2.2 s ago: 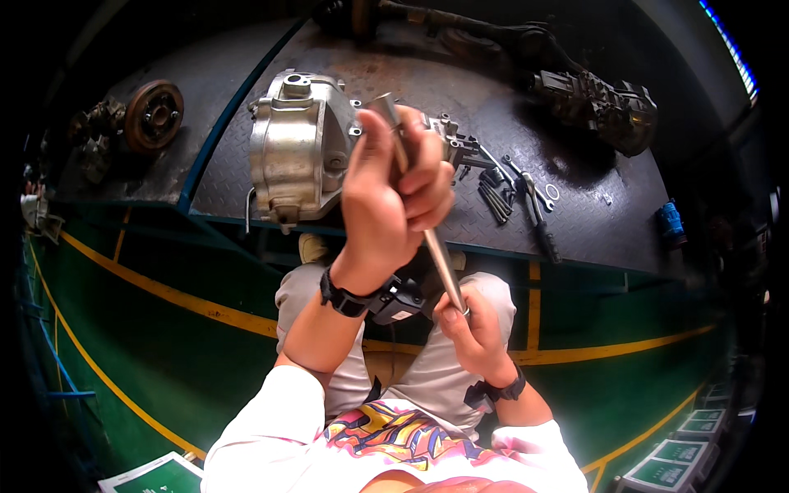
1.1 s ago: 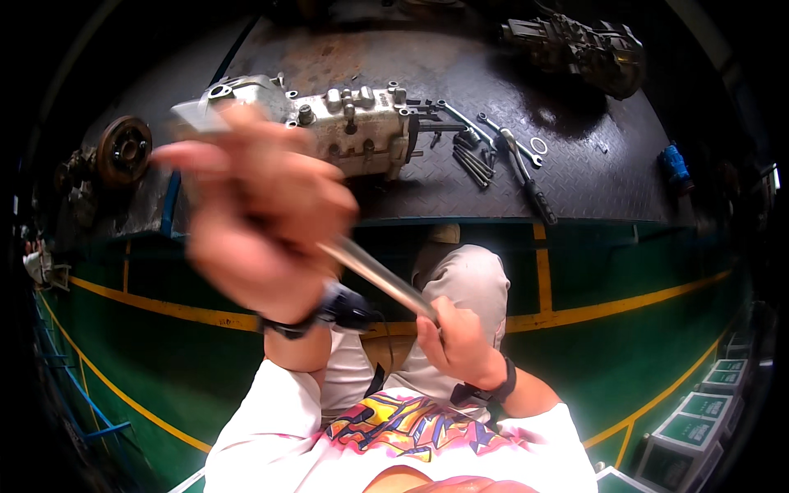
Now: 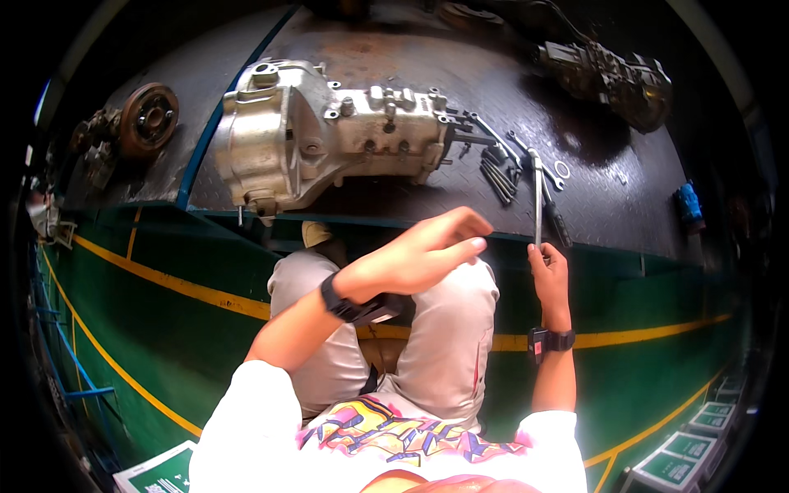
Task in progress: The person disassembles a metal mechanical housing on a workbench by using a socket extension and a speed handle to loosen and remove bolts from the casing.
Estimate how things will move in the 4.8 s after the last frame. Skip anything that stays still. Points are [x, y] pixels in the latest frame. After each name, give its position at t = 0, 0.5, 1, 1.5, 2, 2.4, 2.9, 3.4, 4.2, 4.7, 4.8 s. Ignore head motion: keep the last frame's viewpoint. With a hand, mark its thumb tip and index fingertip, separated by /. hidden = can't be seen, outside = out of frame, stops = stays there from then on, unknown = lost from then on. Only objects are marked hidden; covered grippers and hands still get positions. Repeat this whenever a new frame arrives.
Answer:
straight steel socket extension bar: [538, 207] [528, 183] stops
chrome crank-shaped speed handle: [240, 214] [240, 214] [237, 165] [226, 186] hidden [602, 357] [456, 187] [285, 144] [405, 165] [384, 134] [367, 138]
small chrome socket: hidden hidden [524, 238] [529, 212] [534, 166] [537, 101] [513, 141] [497, 166] hidden hidden hidden
left hand: [479, 245]/[487, 234] [183, 217]/[191, 217] [244, 198]/[241, 206] [210, 212]/[225, 233] [58, 272]/[89, 308] [305, 230]/[291, 273] [315, 168]/[279, 65] [110, 115]/[143, 135] [192, 200]/[246, 224] [173, 148]/[221, 198] [186, 135]/[228, 185]
right hand: [531, 247]/[531, 262] [536, 220]/[545, 221] [511, 221]/[508, 216] [496, 224]/[495, 211] unknown

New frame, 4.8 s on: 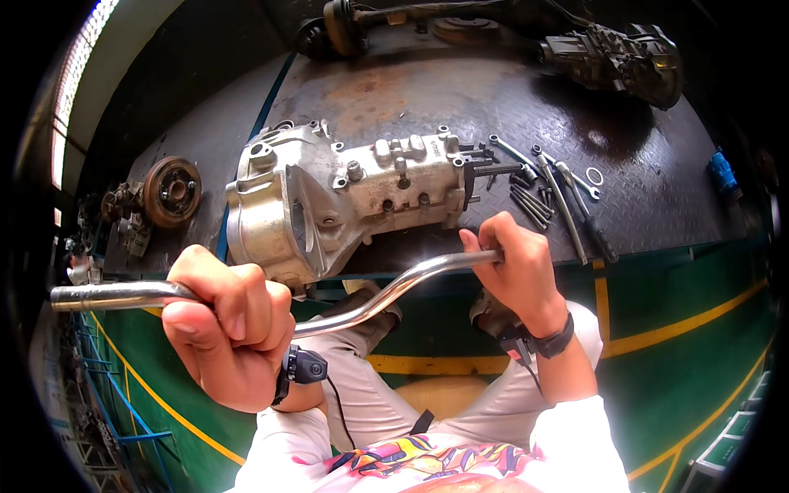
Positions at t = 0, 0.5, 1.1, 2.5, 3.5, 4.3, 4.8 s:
chrome crank-shaped speed handle: [311, 328] [317, 331] [276, 322] [343, 4] [405, 25] [452, 51] [431, 66]
left hand: [168, 313]/[229, 323] [199, 331]/[252, 324] [117, 309]/[167, 315] outside/[383, 5] [436, 105]/[430, 144] [410, 120]/[422, 147] [402, 116]/[412, 143]
right hand: [465, 236]/[490, 241] [464, 240]/[485, 244] [474, 290]/[491, 232] [408, 139]/[384, 77] outside [378, 2]/[417, 8] [333, 13]/[383, 26]

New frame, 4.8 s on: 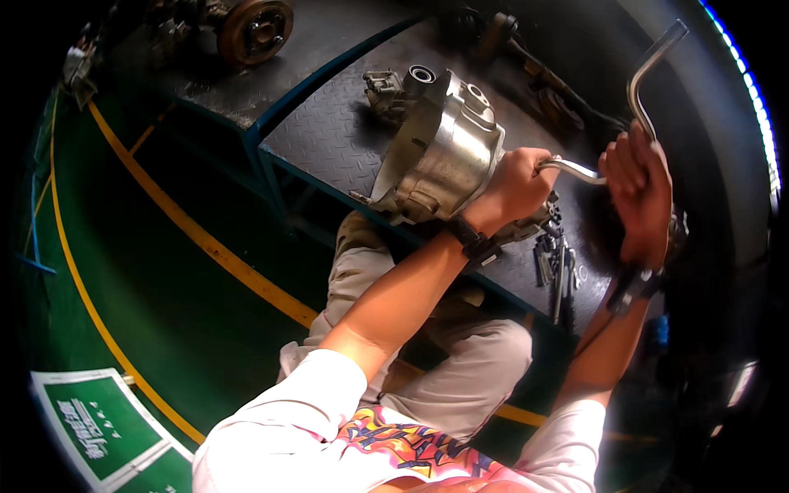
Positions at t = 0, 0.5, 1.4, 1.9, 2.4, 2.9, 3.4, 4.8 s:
chrome crank-shaped speed handle: [619, 175] [625, 165] [594, 112] [600, 150] [617, 169] [591, 106] [604, 120] [642, 213]
left hand: [557, 164]/[545, 181] [550, 160]/[545, 171] [559, 174]/[552, 176] [557, 180]/[551, 183] [565, 171]/[561, 171] [560, 174]/[555, 173] [579, 186]/[566, 181] [582, 192]/[575, 190]
right hand: [635, 133]/[640, 160] [640, 128]/[635, 140] [606, 69]/[594, 80] [620, 100]/[615, 109] [633, 134]/[619, 130] [576, 80]/[565, 82] [614, 88]/[601, 90] [666, 170]/[661, 192]

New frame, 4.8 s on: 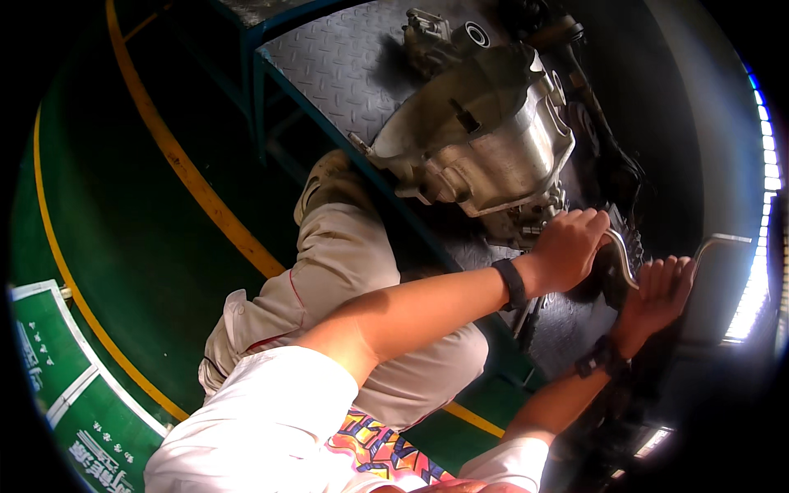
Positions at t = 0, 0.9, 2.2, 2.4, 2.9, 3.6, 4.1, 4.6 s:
chrome crank-shaped speed handle: [653, 286] [647, 252] [656, 290] [659, 261] [648, 232] [652, 274] [641, 235] [650, 216]
left hand: [605, 236]/[600, 231] [594, 254]/[591, 246] [593, 246]/[586, 237] [592, 236]/[585, 226] [589, 258]/[584, 249] [599, 242]/[592, 238] [592, 242]/[587, 233] [596, 255]/[592, 251]
right hand: [690, 260]/[678, 276] [680, 240]/[675, 230] [676, 310]/[679, 286] [678, 256]/[679, 239] [690, 199]/[681, 211] [694, 257]/[685, 272] [700, 232]/[690, 246] [678, 190]/[676, 206]

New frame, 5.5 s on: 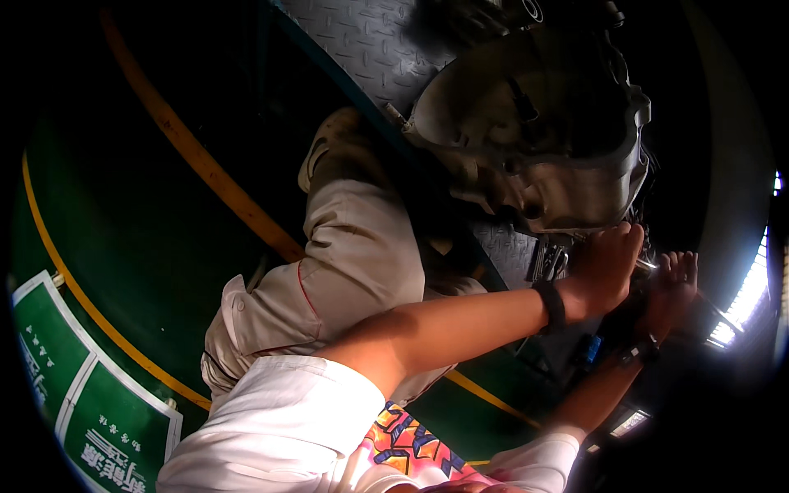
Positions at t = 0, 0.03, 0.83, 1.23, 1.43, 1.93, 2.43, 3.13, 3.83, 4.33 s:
chrome crank-shaped speed handle: [666, 274] [670, 248] [672, 308] [670, 263] [662, 330] [610, 315] [525, 297] [514, 326] [493, 318] [492, 322]
small chrome socket: hidden hidden hidden [575, 227] [560, 242] [526, 274] [450, 229] hidden hidden hidden
left hand: [623, 268]/[631, 253] [618, 267]/[627, 252] [628, 260]/[633, 242] [619, 271]/[627, 257] [631, 267]/[634, 253] [574, 335]/[569, 321] [518, 298]/[501, 283] [497, 330]/[490, 321] [480, 312]/[459, 304] [484, 318]/[462, 308]
right hand: [693, 243]/[687, 263] [695, 238]/[689, 257] [714, 291]/[705, 306] [711, 250]/[704, 264] [707, 312]/[696, 327] [631, 305]/[623, 314] [579, 255]/[584, 252] [552, 210]/[559, 201] [556, 262]/[555, 258] [539, 262]/[544, 248]

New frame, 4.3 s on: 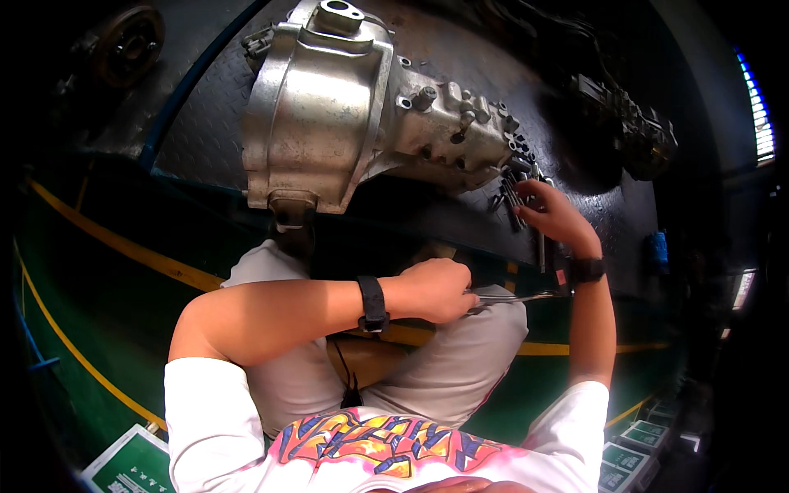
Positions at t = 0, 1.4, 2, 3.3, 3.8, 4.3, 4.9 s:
chrome crank-shaped speed handle: [491, 299] [718, 100] outside outside outside outside outside
small chrome socket: hidden [586, 374] [480, 61] [477, 90] [474, 87] [473, 89] [470, 95]
left hand: [475, 301]/[454, 300] [688, 64]/[711, 126] outside outside/[565, 1] outside outside outside
right hand: [518, 209]/[518, 192] [731, 139]/[697, 67] [545, 47]/[533, 25] [467, 72]/[471, 68] [462, 77]/[462, 68] [458, 86]/[461, 80] [461, 89]/[452, 80]

